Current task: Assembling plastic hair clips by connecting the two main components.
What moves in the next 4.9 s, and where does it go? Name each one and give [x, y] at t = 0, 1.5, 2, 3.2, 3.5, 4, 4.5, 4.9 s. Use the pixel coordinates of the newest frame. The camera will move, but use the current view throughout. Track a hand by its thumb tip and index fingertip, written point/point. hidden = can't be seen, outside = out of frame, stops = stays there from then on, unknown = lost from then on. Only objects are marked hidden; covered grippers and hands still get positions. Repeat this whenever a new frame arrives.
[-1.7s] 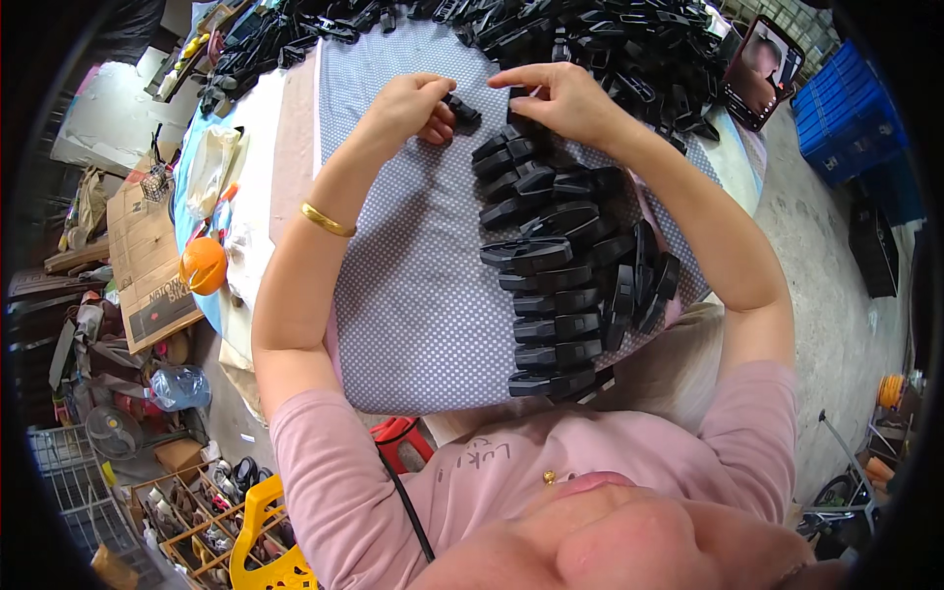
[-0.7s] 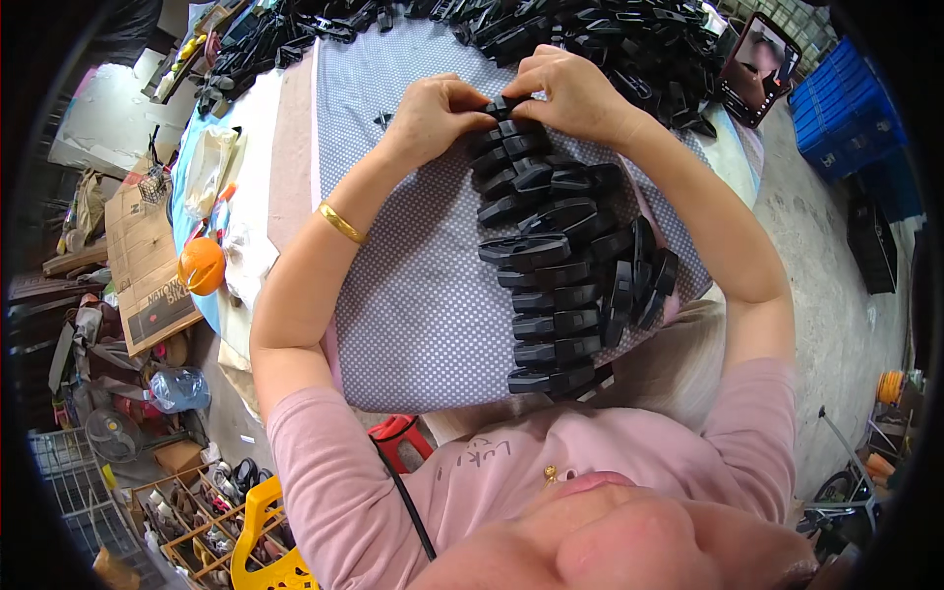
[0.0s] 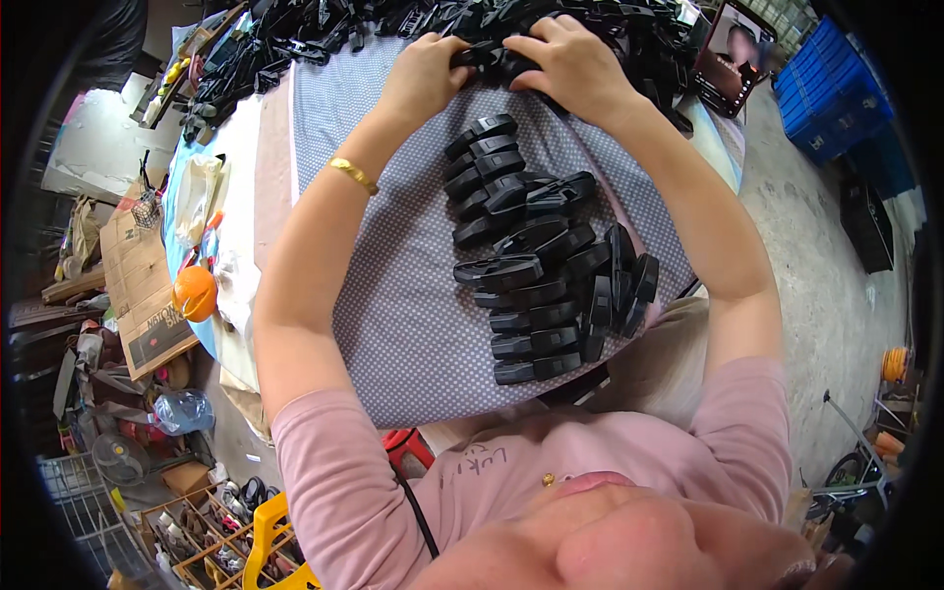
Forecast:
black plastic hair clip: [475, 59] [464, 162] [458, 152] [497, 194] [495, 201] stops
black plastic hair clip: hidden hidden hidden hidden hidden hidden [440, 152] [456, 141]
left hand: [468, 70]/[463, 45] [460, 151]/[468, 158] [422, 149]/[477, 147] [494, 179]/[486, 164] [524, 80]/[511, 57] [464, 117]/[442, 86] [436, 169]/[419, 125] [451, 161]/[442, 129]
right hand: [518, 78]/[515, 38] [496, 132]/[495, 125] [526, 126]/[513, 108] [526, 92]/[527, 74] [577, 94]/[562, 54] [524, 73]/[529, 66] [464, 127]/[450, 101] [473, 145]/[458, 119]

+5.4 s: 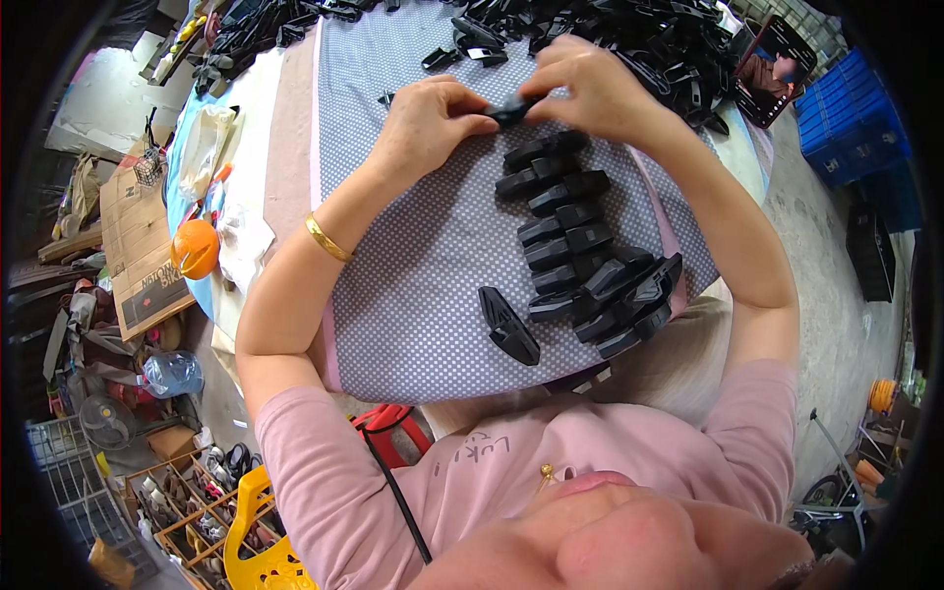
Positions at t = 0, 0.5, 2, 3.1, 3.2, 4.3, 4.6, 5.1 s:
black plastic hair clip: [506, 112] [468, 197] [459, 206] stops
black plastic hair clip: hidden hidden hidden [502, 111] [501, 111] [516, 108] [514, 111] [534, 139]
left hand: [491, 125]/[481, 107] [444, 197]/[430, 185] [503, 137]/[497, 126] [482, 98]/[497, 86] [476, 98]/[486, 84] [494, 118]/[483, 100] [500, 128]/[489, 110] [563, 36]/[544, 24]
right hand: [536, 112]/[528, 88] [606, 101]/[591, 72] [534, 117]/[536, 104] [556, 63]/[543, 47] [541, 81]/[522, 65] [550, 108]/[548, 91] [529, 119]/[531, 101] [583, 80]/[590, 42]

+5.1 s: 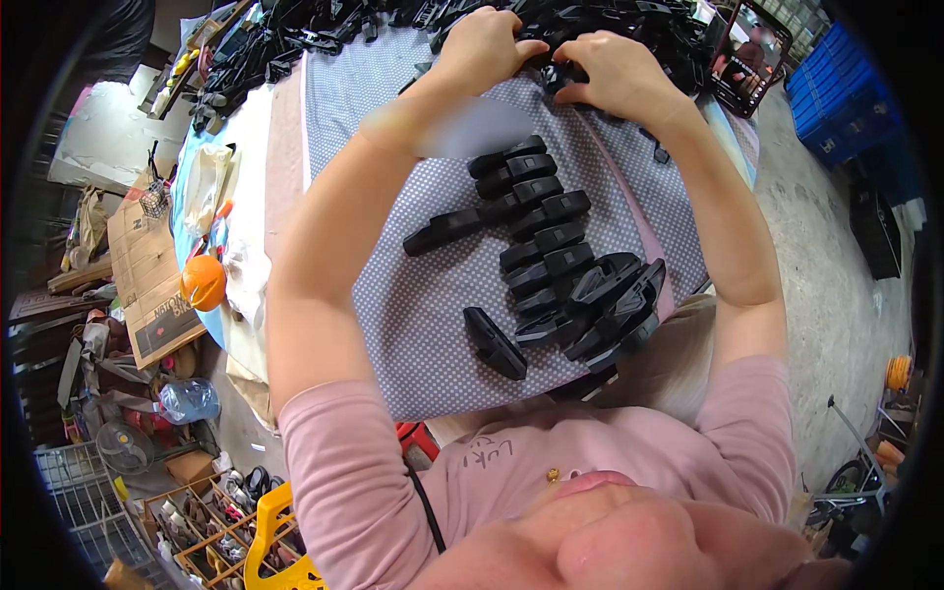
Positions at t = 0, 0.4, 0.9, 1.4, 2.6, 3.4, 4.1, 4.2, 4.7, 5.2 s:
black plastic hair clip: [550, 214] [550, 214] [550, 214] [550, 214] [550, 214] [550, 214] [550, 214] [550, 214] [550, 214] [582, 308]
black plastic hair clip: [521, 199] [521, 199] [521, 199] [521, 199] [521, 199] [521, 199] [521, 199] [521, 199] [521, 199] [560, 284]
black plastic hair clip: [516, 176] [516, 176] [516, 176] [516, 176] [516, 176] [516, 176] [516, 176] [516, 176] [516, 176] [557, 259]
black plastic hair clip: [507, 153] [507, 153] [507, 153] [507, 153] [507, 153] [507, 153] [507, 153] [507, 153] [507, 153] [553, 233]
black plastic hair clip: hidden [484, 77] [466, 131] [500, 118] [504, 147] [504, 147] [504, 147] [504, 147] [504, 147] [542, 210]
black plastic hair clip: hidden hidden hidden hidden [546, 88] [494, 102] [497, 115] [496, 111] [503, 111] [556, 180]
left hand: [536, 50]/[518, 39] [485, 84]/[465, 76] [454, 129]/[466, 111] [473, 130]/[467, 114] [517, 89]/[523, 77] [501, 102]/[483, 91] [486, 120]/[486, 91] [490, 121]/[491, 94] [486, 119]/[477, 103] [533, 189]/[530, 174]
right hand: [560, 92]/[563, 52] [594, 110]/[580, 90] [559, 106]/[539, 79] [538, 115]/[520, 95] [582, 84]/[575, 61] [545, 109]/[532, 92] [530, 96]/[515, 77] [533, 98]/[518, 78] [533, 107]/[525, 92] [599, 76]/[613, 58]

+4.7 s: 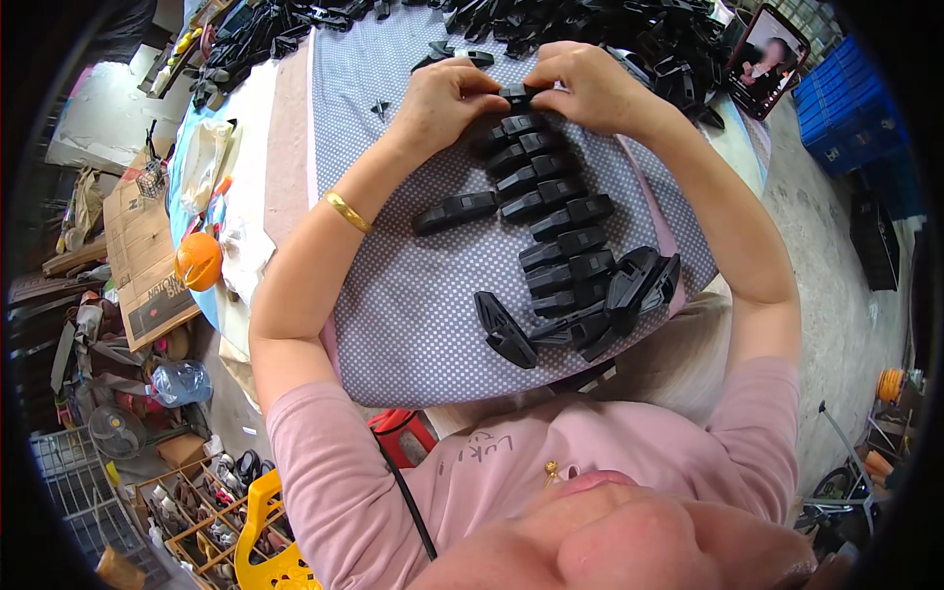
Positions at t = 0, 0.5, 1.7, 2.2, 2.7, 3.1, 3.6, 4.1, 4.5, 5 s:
black plastic hair clip: [574, 217] [595, 299] [600, 349] stops
black plastic hair clip: [544, 199] [572, 273] [580, 324] stops
black plastic hair clip: [538, 174] [570, 247] [582, 296] stops
black plastic hair clip: [528, 152] [566, 222] [579, 271] stops
black plastic hair clip: [515, 131] [552, 198] [561, 240] stops
black plastic hair clip: [516, 96] [571, 169] [598, 219] stops
black plastic hair clip: hidden hidden [489, 121] [509, 124] [509, 124] [528, 156] [528, 156] [528, 156] [528, 156] [554, 161]
left hand: [498, 103]/[489, 87] [545, 176]/[542, 161] [462, 105]/[512, 95] [497, 134]/[487, 114] [500, 142]/[489, 124] outside outside outside outside [535, 175]/[552, 163]
right hand: [547, 94]/[538, 79] [613, 68]/[628, 51] [556, 101]/[544, 85] [547, 116]/[536, 92] [526, 130]/[519, 114] outside [606, 0]/outside [564, 31]/[588, 2] [540, 38]/[554, 3] [542, 46]/[547, 27]

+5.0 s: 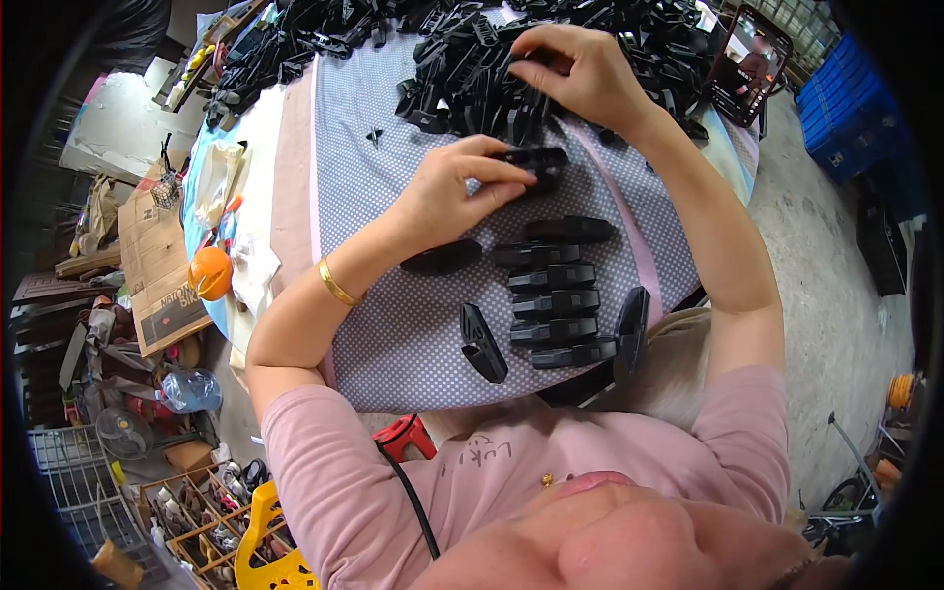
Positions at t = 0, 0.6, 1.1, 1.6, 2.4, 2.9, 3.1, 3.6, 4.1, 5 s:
black plastic hair clip: [534, 180] [513, 232] stops
black plastic hair clip: [528, 158] [514, 171] [489, 177] [485, 179] [518, 205] stops
black plastic hair clip: hidden hidden hidden hidden hidden [456, 113] [455, 133] [487, 156] [486, 154] [510, 199]
left hand: [514, 194]/[531, 182] [466, 168]/[485, 149] [485, 188]/[485, 168] [475, 196]/[462, 171] [496, 134]/[464, 122] [459, 126]/[443, 103] [444, 142]/[437, 126] [464, 170]/[456, 152] [458, 169]/[454, 152] [486, 191]/[484, 174]
right hand: [520, 69]/[524, 49] [538, 156]/[530, 142] [565, 186]/[535, 164] [516, 165]/[498, 145] [544, 93]/[539, 79] [493, 140]/[491, 115] [507, 122]/[501, 102] [503, 127]/[481, 106] [516, 146]/[501, 125] [538, 120]/[510, 96]

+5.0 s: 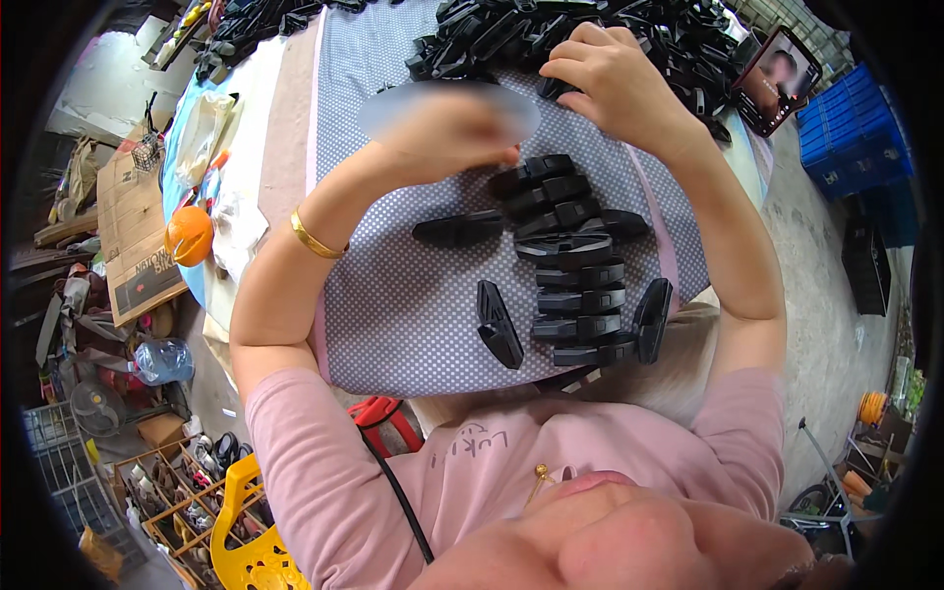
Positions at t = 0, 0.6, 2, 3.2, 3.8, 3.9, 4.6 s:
black plastic hair clip: [531, 174] [543, 200] stops
black plastic hair clip: hidden [528, 129] [514, 134] [537, 176] stops
black plastic hair clip: hidden hidden hidden [519, 123] [501, 127] stops
left hand: [508, 162]/[507, 144] [509, 146]/[502, 107] [493, 144]/[483, 129] [511, 128]/[497, 110] [496, 120]/[497, 99] [494, 119]/[495, 98] [484, 136]/[477, 117]
right hand: [569, 97]/[545, 68] [585, 58]/[572, 38] [534, 141]/[520, 115] [590, 38]/[588, 17] [544, 116]/[540, 93] [544, 112]/[541, 91] [515, 134]/[509, 113]

